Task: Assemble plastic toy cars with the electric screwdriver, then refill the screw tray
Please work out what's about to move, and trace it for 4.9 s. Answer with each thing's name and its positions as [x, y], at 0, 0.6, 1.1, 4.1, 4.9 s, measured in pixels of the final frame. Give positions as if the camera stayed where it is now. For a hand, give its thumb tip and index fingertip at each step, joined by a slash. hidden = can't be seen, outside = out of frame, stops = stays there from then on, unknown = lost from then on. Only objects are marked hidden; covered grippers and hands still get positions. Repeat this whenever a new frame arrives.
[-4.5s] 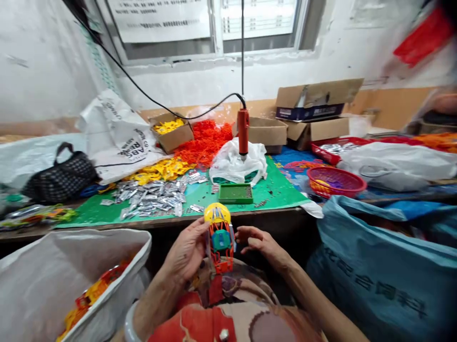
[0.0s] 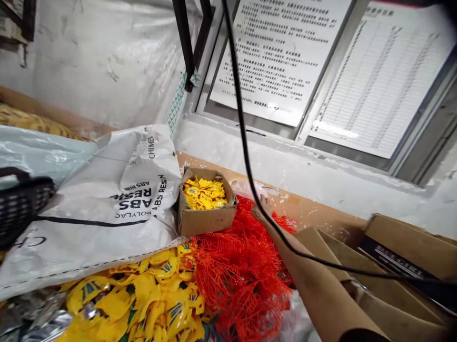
clear plastic bag: [251, 192] [257, 174] outside hidden hidden
right hand: [251, 207]/[254, 202] [264, 188]/[268, 188] unknown

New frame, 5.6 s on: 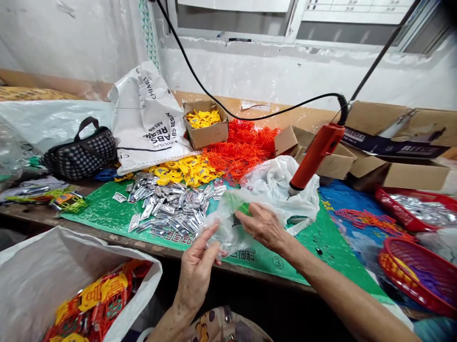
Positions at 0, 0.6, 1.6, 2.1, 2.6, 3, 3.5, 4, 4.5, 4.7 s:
clear plastic bag: [230, 220] [235, 223] [219, 192] [213, 204] [221, 186] [235, 190] [234, 208] [234, 208] [231, 208] [231, 209]
green perforated screw tray: [243, 211] [242, 218] [263, 221] [254, 210] [232, 190] [232, 202] [228, 195] [231, 201] stops
left hand: [219, 240]/[218, 224] [224, 241]/[222, 225] [205, 186]/[193, 174] [194, 212]/[194, 199] [233, 190]/[232, 191] [224, 205]/[221, 196] [227, 200]/[219, 185] [225, 208]/[223, 194] [227, 208]/[222, 192] [227, 207]/[219, 193]
right hand: [241, 224]/[236, 223] [244, 225]/[237, 226] [287, 217]/[278, 209] [276, 201]/[271, 200] [227, 204]/[228, 198] [234, 222]/[236, 197] [234, 242]/[231, 246] [248, 208]/[242, 207] [243, 208]/[238, 205] [243, 208]/[237, 208]

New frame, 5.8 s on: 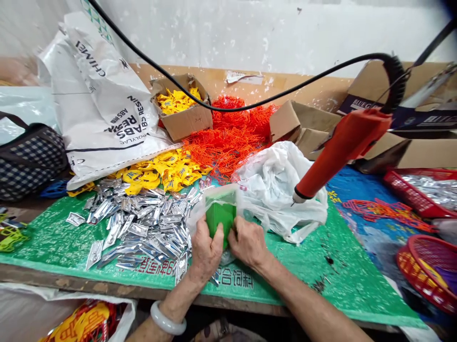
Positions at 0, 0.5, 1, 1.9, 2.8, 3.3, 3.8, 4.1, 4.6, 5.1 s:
left hand: [218, 224]/[211, 213] [212, 218]/[210, 212] stops
right hand: [234, 229]/[233, 233] [234, 223]/[237, 232] [234, 229]/[232, 239] [231, 230]/[231, 241] [229, 224]/[231, 219] stops

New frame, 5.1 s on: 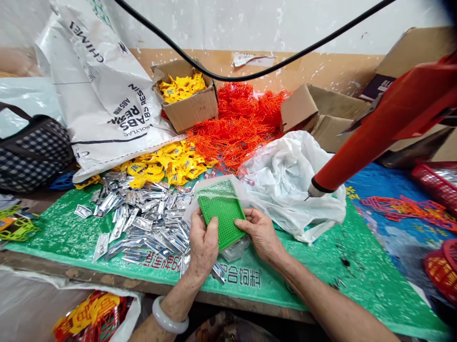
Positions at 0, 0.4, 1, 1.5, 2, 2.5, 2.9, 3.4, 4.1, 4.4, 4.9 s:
green perforated screw tray: [222, 216] [223, 216] [223, 216] [227, 223] [228, 223] [229, 225] [229, 225] [223, 222] stops
left hand: [215, 215]/[211, 208] [216, 216]/[211, 208] [218, 216]/[210, 208] [218, 214]/[214, 201] [220, 215]/[213, 200] [225, 221]/[223, 208] [219, 215]/[215, 202] [216, 217]/[206, 199] stops
right hand: [235, 221]/[237, 215] [235, 221]/[238, 215] [238, 218]/[237, 214] [242, 215]/[238, 210] [242, 215]/[239, 209] [245, 216]/[242, 213] [245, 217]/[242, 209] [248, 220]/[244, 209] [245, 218]/[243, 209] stops

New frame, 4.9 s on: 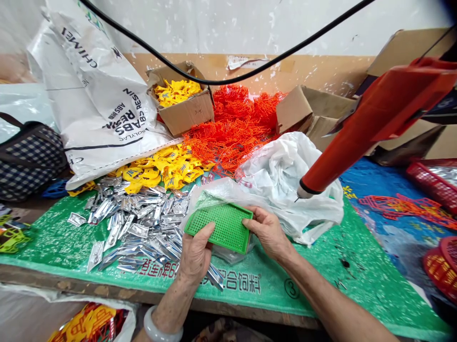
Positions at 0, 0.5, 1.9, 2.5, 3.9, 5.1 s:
left hand: [214, 221]/[204, 205] [213, 221]/[204, 203] [218, 224]/[212, 205] [219, 227]/[216, 210] [222, 228]/[221, 215] [209, 222]/[199, 202]
right hand: [242, 222]/[238, 213] [243, 218]/[238, 211] [231, 220]/[239, 201] [228, 220]/[233, 207] [230, 218]/[231, 212] [243, 239]/[238, 202]

